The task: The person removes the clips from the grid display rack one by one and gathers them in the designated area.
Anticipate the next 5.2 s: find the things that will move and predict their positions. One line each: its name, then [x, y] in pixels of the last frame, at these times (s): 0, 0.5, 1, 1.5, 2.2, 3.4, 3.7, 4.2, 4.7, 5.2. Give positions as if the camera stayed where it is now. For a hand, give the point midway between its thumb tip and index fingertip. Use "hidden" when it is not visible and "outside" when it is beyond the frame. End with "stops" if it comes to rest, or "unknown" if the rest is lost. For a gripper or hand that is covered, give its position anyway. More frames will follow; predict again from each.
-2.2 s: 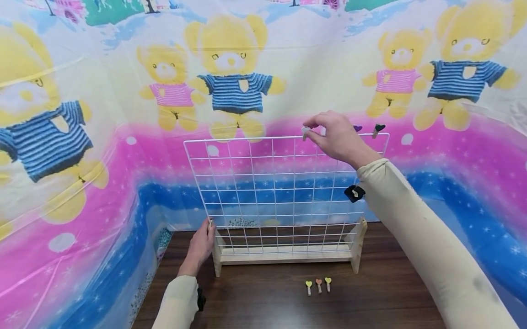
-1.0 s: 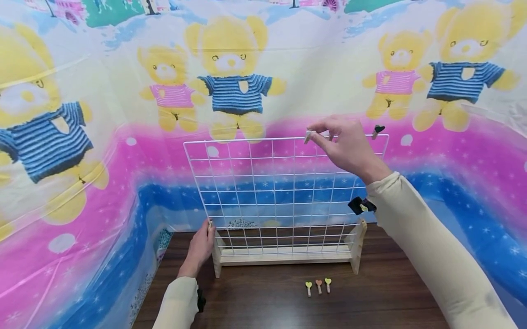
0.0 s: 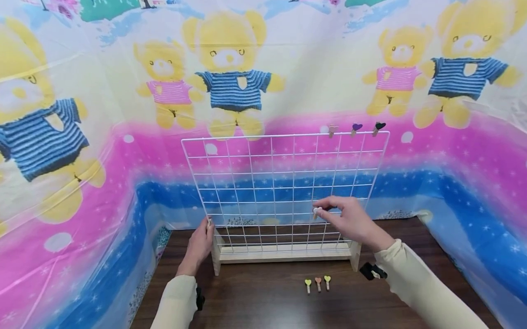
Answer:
white heart clip: [316, 212] [317, 246] [326, 268] [336, 278] [338, 280] stops
right hand: [306, 209] [305, 239] [316, 259] [326, 269] [328, 272] [325, 246] [328, 228] [335, 192] [339, 147] [328, 128]

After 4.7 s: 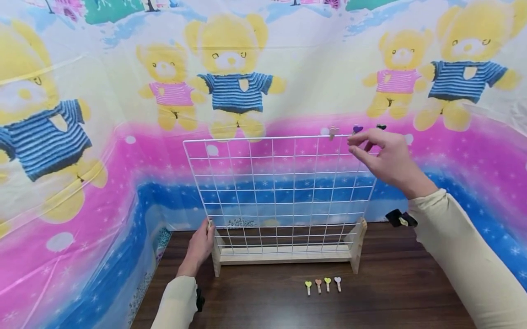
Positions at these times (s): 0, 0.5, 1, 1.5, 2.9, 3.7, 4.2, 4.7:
pink heart clip: [333, 133] [333, 133] [332, 133] [332, 132] [329, 208] [320, 265] [315, 290] [309, 306]
right hand: [340, 148] [329, 130] [322, 135] [323, 133] [320, 206] [312, 259] [307, 281] [300, 294]

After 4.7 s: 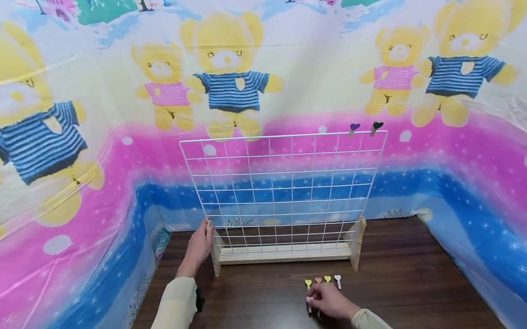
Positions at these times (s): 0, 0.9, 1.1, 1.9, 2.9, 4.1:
right hand: [300, 293] [298, 295] [298, 294] [314, 260] [347, 173] [341, 132]

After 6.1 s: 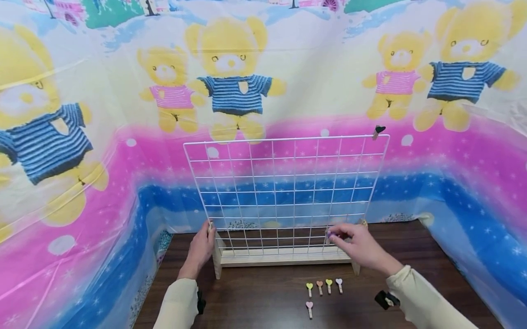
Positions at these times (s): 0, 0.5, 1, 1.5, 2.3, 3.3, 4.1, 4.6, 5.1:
purple heart clip: [331, 237] [322, 280] [320, 304] stops
right hand: [319, 233] [312, 272] [311, 296] [309, 297] [312, 290] [338, 230] [372, 143] [367, 129] [363, 129]

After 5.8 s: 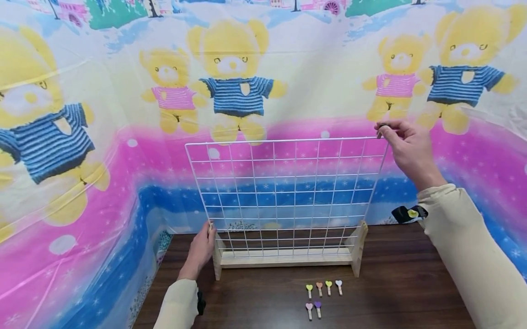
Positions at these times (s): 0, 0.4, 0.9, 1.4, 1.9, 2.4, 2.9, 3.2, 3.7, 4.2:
dark green heart clip: [380, 131] [374, 150] [360, 192] [352, 216] [345, 237] [339, 261] [330, 288] [328, 299] stops
right hand: [367, 128] [362, 148] [350, 188] [342, 210] [334, 232] [327, 254] [318, 279] [318, 290] stops

